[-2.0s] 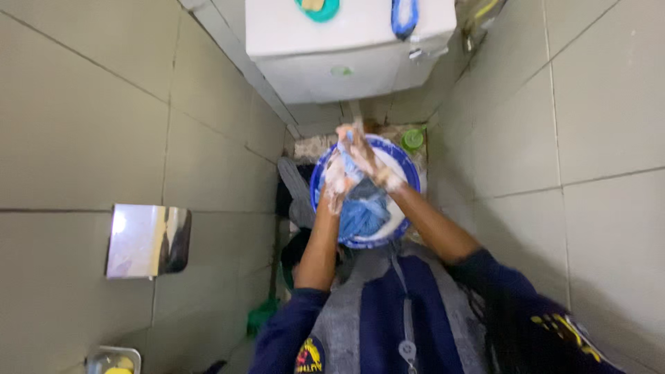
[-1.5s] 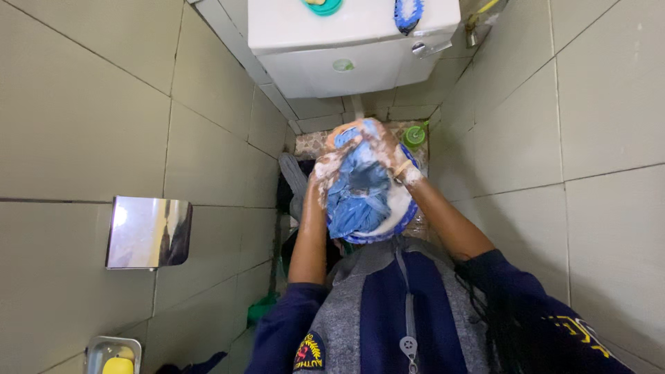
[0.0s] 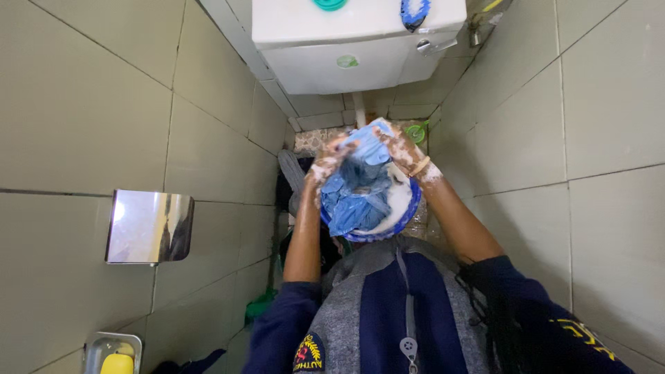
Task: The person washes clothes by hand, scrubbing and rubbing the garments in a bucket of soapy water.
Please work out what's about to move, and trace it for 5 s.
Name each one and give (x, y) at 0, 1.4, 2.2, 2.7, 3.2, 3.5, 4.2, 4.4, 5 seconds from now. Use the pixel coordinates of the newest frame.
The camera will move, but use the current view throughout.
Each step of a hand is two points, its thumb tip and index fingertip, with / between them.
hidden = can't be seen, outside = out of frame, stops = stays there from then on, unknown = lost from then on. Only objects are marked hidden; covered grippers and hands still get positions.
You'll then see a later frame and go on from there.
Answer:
light blue printed cloth: (359, 184) (369, 192) (364, 186) (362, 183) (382, 155) (403, 139) (392, 144) (394, 143) (391, 150)
left hand: (342, 140)/(346, 141) (357, 140)/(359, 135) (340, 133)/(356, 136) (359, 137)/(359, 135) (350, 166)/(351, 156) (331, 174)/(318, 157) (280, 129)/(272, 131) (269, 122)/(264, 122) (291, 125)/(285, 115)
right hand: (387, 140)/(382, 121) (356, 153)/(352, 144) (353, 143)/(346, 121) (367, 146)/(364, 134) (432, 105)/(426, 90) (517, 59)/(484, 62) (527, 70)/(502, 54) (522, 78)/(499, 60) (493, 92)/(478, 67)

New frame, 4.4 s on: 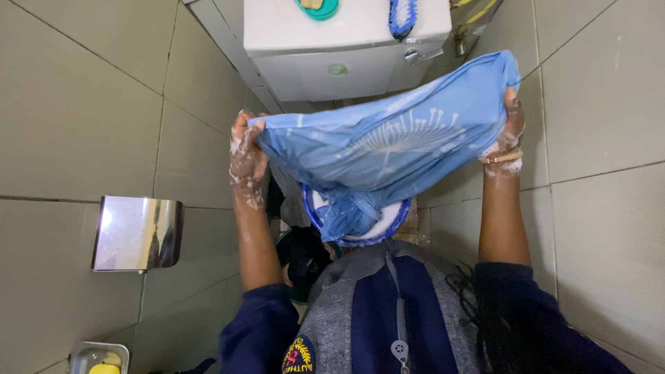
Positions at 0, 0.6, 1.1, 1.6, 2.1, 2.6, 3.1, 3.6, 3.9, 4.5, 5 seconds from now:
light blue printed cloth: (384, 148) (382, 155) (390, 168) (388, 167) (379, 165) (370, 200) (368, 202) (361, 208) (359, 204) (367, 170) (371, 163)
left hand: (262, 127)/(257, 128) (284, 131)/(278, 122) (385, 152)/(369, 112) (375, 159)/(380, 138) unknown
right hand: (506, 85)/(484, 68) (479, 98)/(465, 74) (419, 125)/(404, 95) (433, 127)/(412, 91) (410, 130)/(392, 110) (351, 156)/(353, 138) (353, 151)/(354, 138) (351, 155)/(351, 148) (350, 153)/(349, 148) (388, 114)/(383, 102) (404, 132)/(393, 117)

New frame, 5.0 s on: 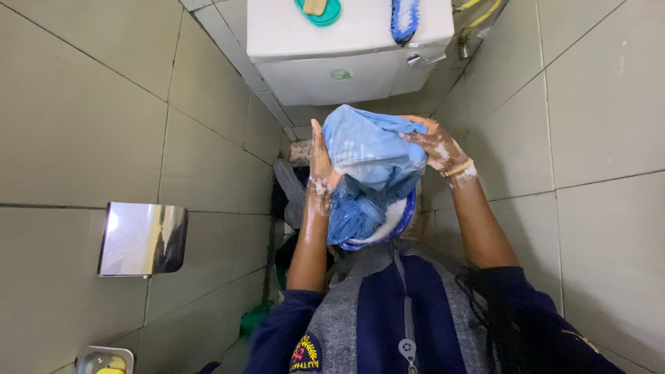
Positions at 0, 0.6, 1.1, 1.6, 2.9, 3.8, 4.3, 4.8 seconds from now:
light blue printed cloth: (372, 166) (377, 167) (377, 172) (375, 183) (379, 155) (368, 179) (370, 170) (379, 159)
left hand: (312, 123)/(347, 116) (321, 125)/(352, 123) (342, 134)/(344, 129) (360, 137)/(363, 136) (313, 140)/(312, 140) (363, 130)/(352, 135) (341, 149)/(337, 145) (299, 141)/(292, 142)
right hand: (405, 136)/(394, 121) (421, 109)/(410, 116) (414, 114)/(398, 117) (402, 120)/(382, 120) (469, 92)/(462, 90) (389, 134)/(376, 100) (402, 120)/(404, 125) (477, 82)/(486, 81)

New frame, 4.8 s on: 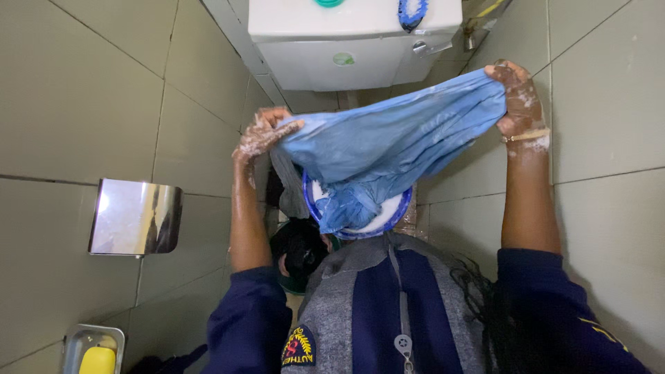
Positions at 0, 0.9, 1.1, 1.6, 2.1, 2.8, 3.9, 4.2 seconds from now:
light blue printed cloth: (382, 145) (343, 180) (371, 162) (354, 161) (356, 164) (357, 180) (362, 158) (354, 161)
left hand: (301, 124)/(293, 125) (380, 130)/(374, 138) (356, 153)/(353, 160) (361, 164)/(359, 171) (363, 158)/(363, 165) (360, 162)/(361, 169) (348, 156)/(349, 154) (355, 160)/(353, 162)
right hand: (489, 68)/(498, 68) (356, 134)/(357, 124) (346, 176)/(350, 165) (345, 160)/(351, 151) (359, 162)/(367, 152) (347, 172)/(355, 159) (339, 188)/(345, 171) (349, 154)/(356, 137)

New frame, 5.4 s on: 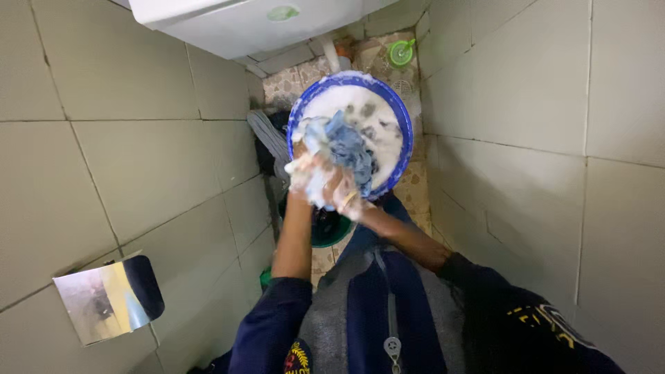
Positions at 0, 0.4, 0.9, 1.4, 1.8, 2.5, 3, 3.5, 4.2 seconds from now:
light blue printed cloth: (339, 154) (362, 142) (351, 148) (330, 175) (326, 171) (337, 164) (347, 195) (322, 164) (329, 149)
left hand: (318, 136)/(320, 131) (328, 136)/(334, 134) (324, 139)/(330, 139) (284, 138)/(305, 128) (272, 131)/(299, 119) (233, 169)/(242, 146) (331, 148)/(303, 105) (244, 104)/(251, 103) (197, 123)/(218, 122)
right hand: (311, 189)/(310, 164) (326, 126)/(341, 108) (311, 181)/(314, 176) (350, 137)/(339, 142) (338, 128)/(331, 118) (433, 60)/(411, 62) (333, 165)/(322, 136) (333, 114)/(342, 99) (407, 56)/(412, 69)

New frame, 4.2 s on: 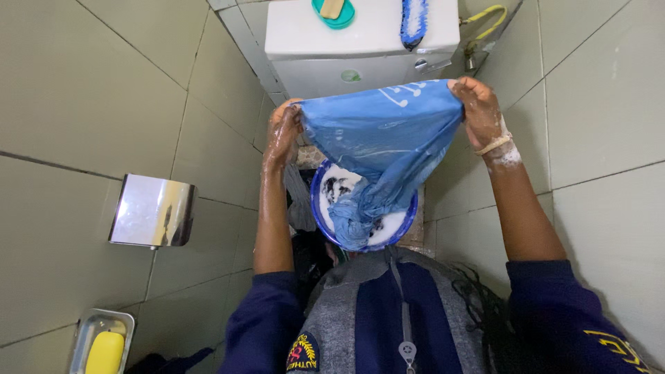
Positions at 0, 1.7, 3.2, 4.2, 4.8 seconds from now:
light blue printed cloth: (381, 143) (365, 143) (421, 143) (388, 150) (382, 157)
left hand: (294, 103)/(307, 108) (184, 98)/(185, 92) (313, 164)/(309, 173) (323, 105)/(329, 110) (372, 137)/(365, 137)
right hand: (453, 84)/(454, 94) (423, 78)/(429, 84) (636, 12)/(612, 4) (413, 60)/(419, 77) (414, 65)/(414, 76)

